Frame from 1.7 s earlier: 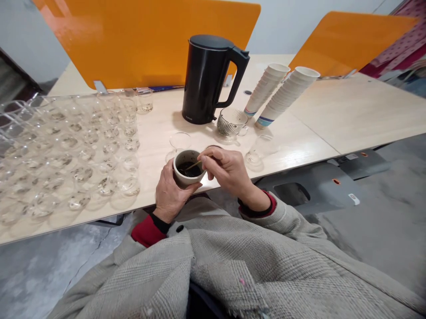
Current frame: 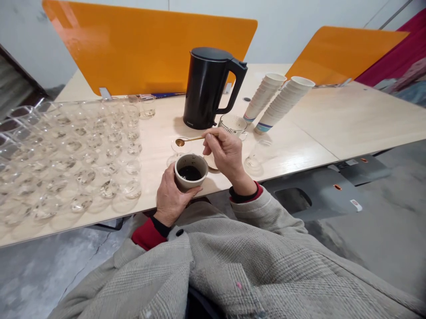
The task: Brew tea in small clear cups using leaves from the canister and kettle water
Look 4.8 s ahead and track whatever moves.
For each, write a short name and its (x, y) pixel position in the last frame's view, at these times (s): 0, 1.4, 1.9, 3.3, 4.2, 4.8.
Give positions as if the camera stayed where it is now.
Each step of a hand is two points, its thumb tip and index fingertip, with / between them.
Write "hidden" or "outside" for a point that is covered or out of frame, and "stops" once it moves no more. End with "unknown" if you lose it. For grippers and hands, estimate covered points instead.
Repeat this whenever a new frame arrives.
beige ceramic tea canister: (190, 175) (189, 174) (189, 174) (183, 181) (174, 123) (173, 129)
round wooden lid: (210, 161) (210, 161) (215, 159) (185, 172) (173, 109) (172, 117)
long gold spoon: (194, 139) hidden (237, 127) (237, 127) hidden hidden
left hand: (200, 187)/(177, 162) (199, 185)/(176, 161) (198, 185)/(176, 161) (199, 188)/(177, 164) (197, 190)/(186, 170) (199, 191)/(188, 171)

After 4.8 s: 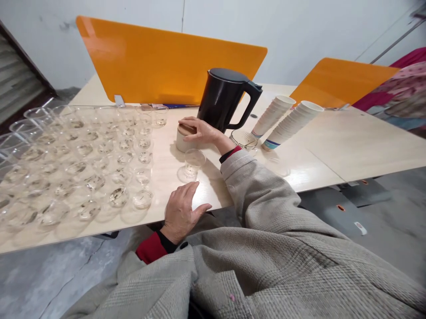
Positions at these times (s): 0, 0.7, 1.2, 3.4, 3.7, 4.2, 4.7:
black electric kettle: (220, 100) (220, 100) (219, 105) (272, 187) (261, 177) (256, 177) (255, 177)
left hand: (210, 204)/(200, 183) (207, 203)/(199, 183) (208, 202)/(199, 183) (256, 204)/(247, 185) (248, 194)/(244, 183) (244, 193)/(243, 182) (244, 193)/(242, 182)
right hand: (183, 140)/(176, 123) (191, 127)/(190, 106) (239, 89)/(242, 97) (291, 102)/(306, 134) (267, 102)/(277, 124) (252, 99)/(260, 115) (256, 101)/(263, 121)

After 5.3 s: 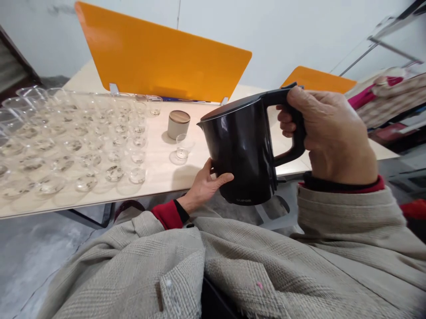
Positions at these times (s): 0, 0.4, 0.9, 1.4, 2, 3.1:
black electric kettle: (240, 151) (240, 153) (231, 151) (231, 150) (231, 151) (244, 141)
left hand: (237, 173)/(226, 161) (233, 172)/(225, 164) (225, 168)/(224, 164) (223, 167)/(224, 163) (223, 167)/(225, 164) (231, 168)/(220, 152)
right hand: (286, 92)/(282, 110) (263, 93)/(267, 112) (241, 94)/(245, 110) (233, 94)/(237, 108) (233, 95)/(236, 108) (287, 96)/(299, 110)

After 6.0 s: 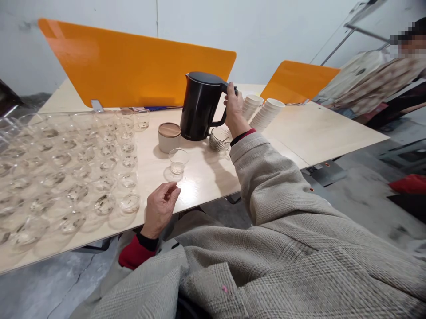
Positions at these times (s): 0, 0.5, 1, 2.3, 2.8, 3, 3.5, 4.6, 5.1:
left hand: (179, 188)/(179, 186) (179, 188)/(179, 185) (179, 188)/(177, 182) (177, 188)/(166, 171) (182, 185)/(170, 165) (181, 187)/(173, 168) (173, 184)/(167, 168) unknown

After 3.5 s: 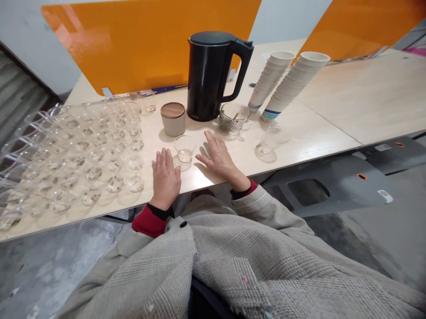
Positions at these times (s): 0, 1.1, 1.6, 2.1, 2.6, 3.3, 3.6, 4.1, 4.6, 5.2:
right hand: (195, 156)/(201, 133) (192, 162)/(195, 146) stops

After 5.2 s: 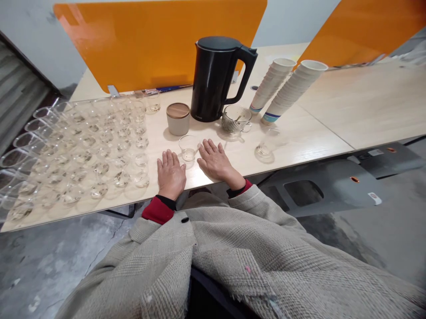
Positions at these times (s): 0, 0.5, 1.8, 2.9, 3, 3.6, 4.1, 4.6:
long gold spoon: (236, 121) (236, 121) (233, 125) (251, 102) (240, 107) (195, 141) stops
right hand: (198, 159)/(198, 145) (198, 159)/(198, 145) (224, 138)/(231, 124) (286, 75)/(266, 96) (277, 78)/(258, 100) (198, 122)/(200, 135) (200, 121)/(201, 135) (199, 124)/(200, 138)

